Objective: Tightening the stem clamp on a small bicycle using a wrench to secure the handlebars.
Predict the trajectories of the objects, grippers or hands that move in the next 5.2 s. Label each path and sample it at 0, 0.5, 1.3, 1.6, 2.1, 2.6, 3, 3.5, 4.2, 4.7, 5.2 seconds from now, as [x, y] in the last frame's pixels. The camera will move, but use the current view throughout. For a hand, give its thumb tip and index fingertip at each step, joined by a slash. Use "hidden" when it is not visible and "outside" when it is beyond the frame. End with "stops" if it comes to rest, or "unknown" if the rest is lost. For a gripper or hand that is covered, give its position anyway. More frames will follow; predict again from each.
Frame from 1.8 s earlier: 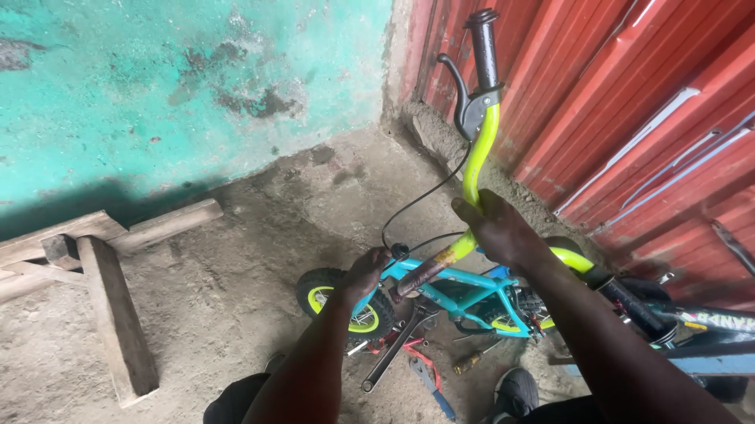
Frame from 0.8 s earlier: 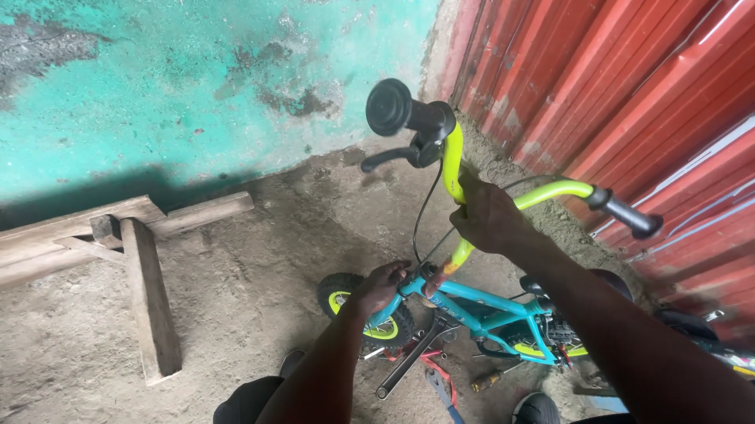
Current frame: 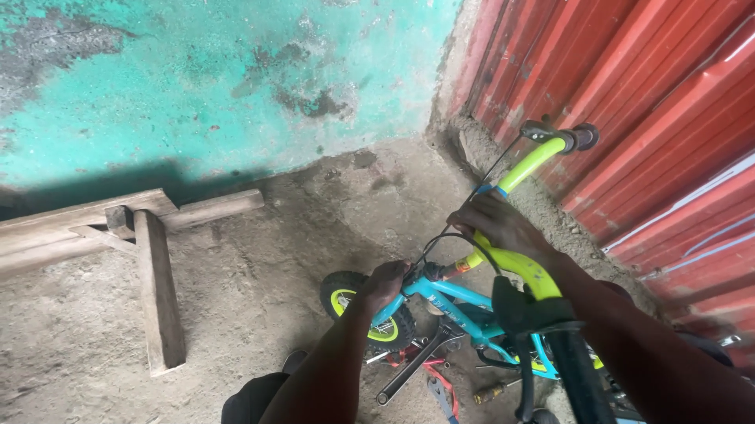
small teal children's bicycle: [462, 306] [466, 308] [470, 310] [469, 310] [466, 311] [467, 311] [459, 308] [453, 309] [439, 303] [452, 310] [429, 303]
neon yellow handlebar with black grips: [486, 230] [485, 219] [479, 214] [475, 214] [469, 215] [476, 218] [459, 235] [451, 253] [441, 253] [446, 254] [441, 258]
left hand: [410, 262]/[414, 272] [400, 257]/[406, 275] [403, 260]/[408, 276] [408, 263]/[412, 280] [408, 265]/[412, 282] [408, 263]/[413, 282] [407, 264]/[410, 284] [411, 267]/[411, 286] [411, 273]/[409, 282] [418, 275]/[415, 285] [420, 276]/[415, 286]
right hand: [455, 227]/[456, 226] [461, 217]/[460, 216] [453, 211]/[450, 210] [449, 212]/[447, 212] [439, 209]/[438, 212] [452, 211]/[447, 207] [435, 232]/[427, 228] [429, 277]/[422, 228] [484, 243]/[487, 230] [440, 224]/[434, 225] [450, 219]/[448, 226]

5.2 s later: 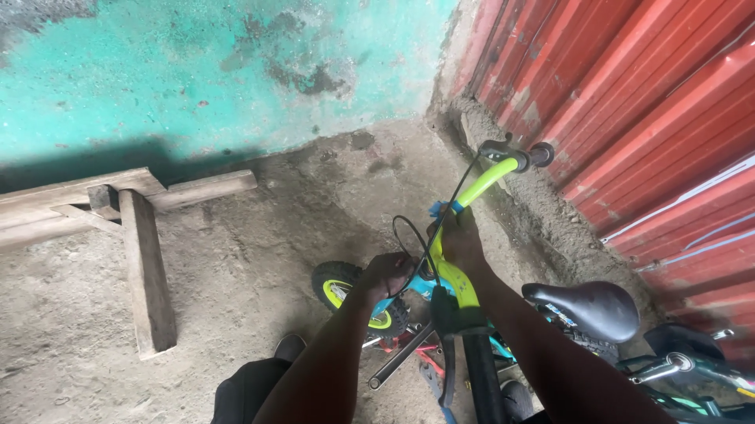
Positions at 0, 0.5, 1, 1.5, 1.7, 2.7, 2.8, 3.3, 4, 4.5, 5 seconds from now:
small teal children's bicycle: [425, 290] [430, 294] [491, 314] [471, 307] [467, 314] [455, 316] [455, 312] [436, 231] [445, 203] [473, 193] [476, 189]
neon yellow handlebar with black grips: [438, 245] [435, 253] [437, 252] [415, 251] [401, 267] [399, 283] [395, 272] [416, 253] [435, 225] [467, 208] [467, 212]
left hand: [417, 263]/[411, 272] [416, 264]/[409, 275] [415, 265]/[408, 277] [412, 266]/[413, 275] [400, 273]/[406, 271] [450, 238]/[462, 236] [439, 231]/[453, 227] [403, 185]/[405, 171] [415, 167]/[416, 153] [448, 161]/[436, 144] [417, 236]/[413, 205]
right hand: [449, 206]/[446, 213] [445, 211]/[439, 215] [457, 216]/[458, 213] [587, 306]/[529, 308] [591, 302]/[541, 297] [549, 298]/[537, 304] [550, 281]/[538, 289] [482, 157]/[462, 159] [461, 248]/[470, 215] [507, 209]/[507, 200] [507, 214]/[508, 207]

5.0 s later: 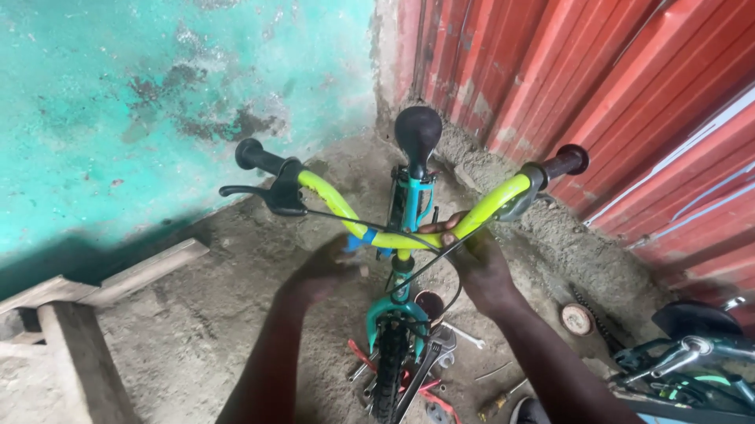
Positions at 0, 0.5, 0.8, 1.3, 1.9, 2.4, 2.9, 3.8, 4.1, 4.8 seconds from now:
small teal children's bicycle: [410, 214] [421, 217] [427, 208] [430, 215] [428, 212] [429, 211] [432, 211] [438, 209] [435, 210] [422, 217]
neon yellow handlebar with black grips: [407, 241] [429, 237] [440, 239] [442, 241] [441, 237] stops
left hand: [368, 272]/[361, 236] [431, 336]/[391, 276] [433, 333]/[400, 274] [435, 335]/[420, 286] [435, 332]/[412, 278] [427, 341]/[389, 269] [395, 307]/[373, 265] [409, 266]/[386, 229] [403, 253]/[396, 232] [407, 253]/[395, 250]
right hand: [449, 234]/[449, 226] [478, 230]/[478, 226] [482, 251]/[486, 228] [472, 249]/[478, 237] [472, 245]/[482, 236] [472, 241]/[478, 232] [472, 233]/[480, 228] [486, 227]/[480, 226] stops

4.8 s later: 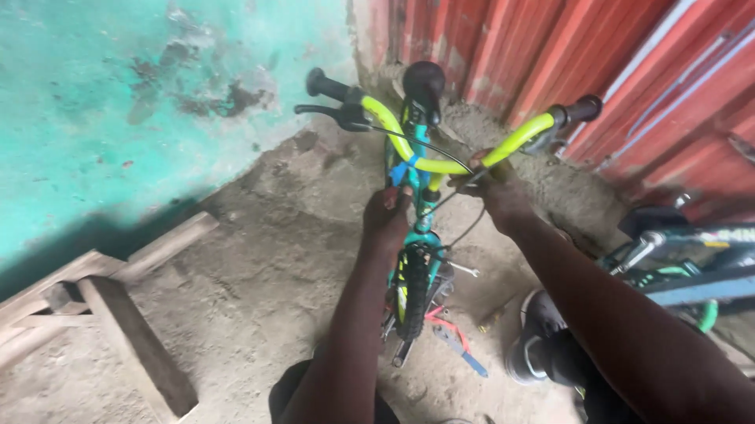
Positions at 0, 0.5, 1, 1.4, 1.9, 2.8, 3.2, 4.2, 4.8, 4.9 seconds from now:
small teal children's bicycle: [418, 153] [428, 159] [420, 147] [420, 146] [422, 150] [429, 149] [454, 162] [419, 153] [413, 157] [411, 160]
neon yellow handlebar with black grips: [439, 166] [430, 174] [428, 166] [425, 167] [424, 168] [447, 170] [487, 173] [429, 173] [415, 177] [412, 176]
left hand: [408, 185]/[396, 188] [416, 168]/[407, 180] [417, 156]/[420, 173] [414, 149]/[417, 160] [419, 150]/[414, 165] [409, 149]/[380, 163] [415, 179]/[388, 183] [419, 262]/[393, 236] [409, 227]/[397, 224] [412, 232]/[401, 224]
right hand: [472, 157]/[473, 158] [459, 162]/[458, 163] [456, 156]/[453, 159] [452, 158]/[450, 160] [473, 171]/[463, 158] [496, 166]/[490, 156] [536, 164]/[526, 167] [493, 175]/[464, 166] [434, 256]/[441, 238] [432, 258]/[430, 247]

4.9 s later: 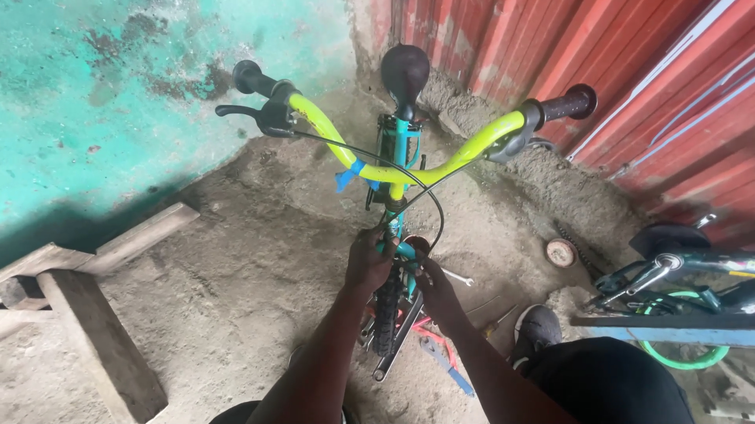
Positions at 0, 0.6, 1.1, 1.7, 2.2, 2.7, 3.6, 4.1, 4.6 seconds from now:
small teal children's bicycle: [400, 158] [407, 161] [401, 156] [406, 156] [403, 155] [394, 150] [422, 194] [445, 236] [455, 226]
neon yellow handlebar with black grips: [400, 175] [413, 179] [405, 176] [414, 178] [406, 177] [400, 172] [482, 169] [537, 281] [544, 269]
left hand: [397, 238]/[386, 228] [395, 250]/[388, 241] [405, 285]/[357, 254] [410, 293]/[362, 263] [404, 292]/[366, 261] [426, 338]/[420, 317] [426, 250]/[396, 231] [410, 270]/[400, 285] [439, 258]/[420, 268]
right hand: [417, 268]/[416, 254] [421, 275]/[421, 251] [420, 273]/[431, 249] [413, 274]/[423, 249] [416, 282]/[418, 255] [426, 291]/[431, 264] [415, 288]/[408, 293] [448, 296]/[436, 298] [468, 307]/[456, 305]

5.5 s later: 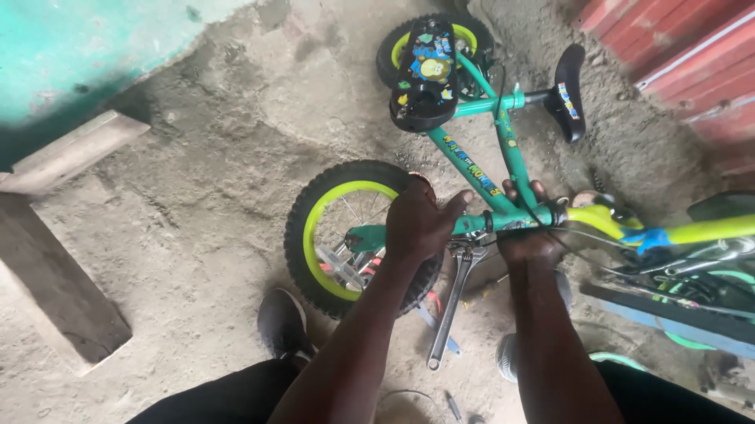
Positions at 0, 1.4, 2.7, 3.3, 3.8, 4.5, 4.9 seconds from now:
small teal children's bicycle: [490, 159] [374, 55] [372, 72] [375, 73] [372, 75] [368, 73] [362, 76]
neon yellow handlebar with black grips: [625, 233] [404, 102] [392, 145] [382, 151] [377, 146] stops
small silver wrench: hidden hidden [496, 82] [454, 55] [390, 95] [417, 31] [376, 102]
left hand: [465, 197]/[432, 210] [402, 173]/[382, 97] [386, 95]/[390, 105] [364, 106]/[384, 112] [351, 106]/[370, 111] [351, 96]/[373, 105] [355, 95]/[366, 101]
right hand: [565, 195]/[535, 183] [465, 100]/[451, 104] [382, 99]/[397, 115] [377, 121]/[384, 117] [391, 114]/[387, 110] [370, 123]/[368, 122] [383, 153]/[362, 137]

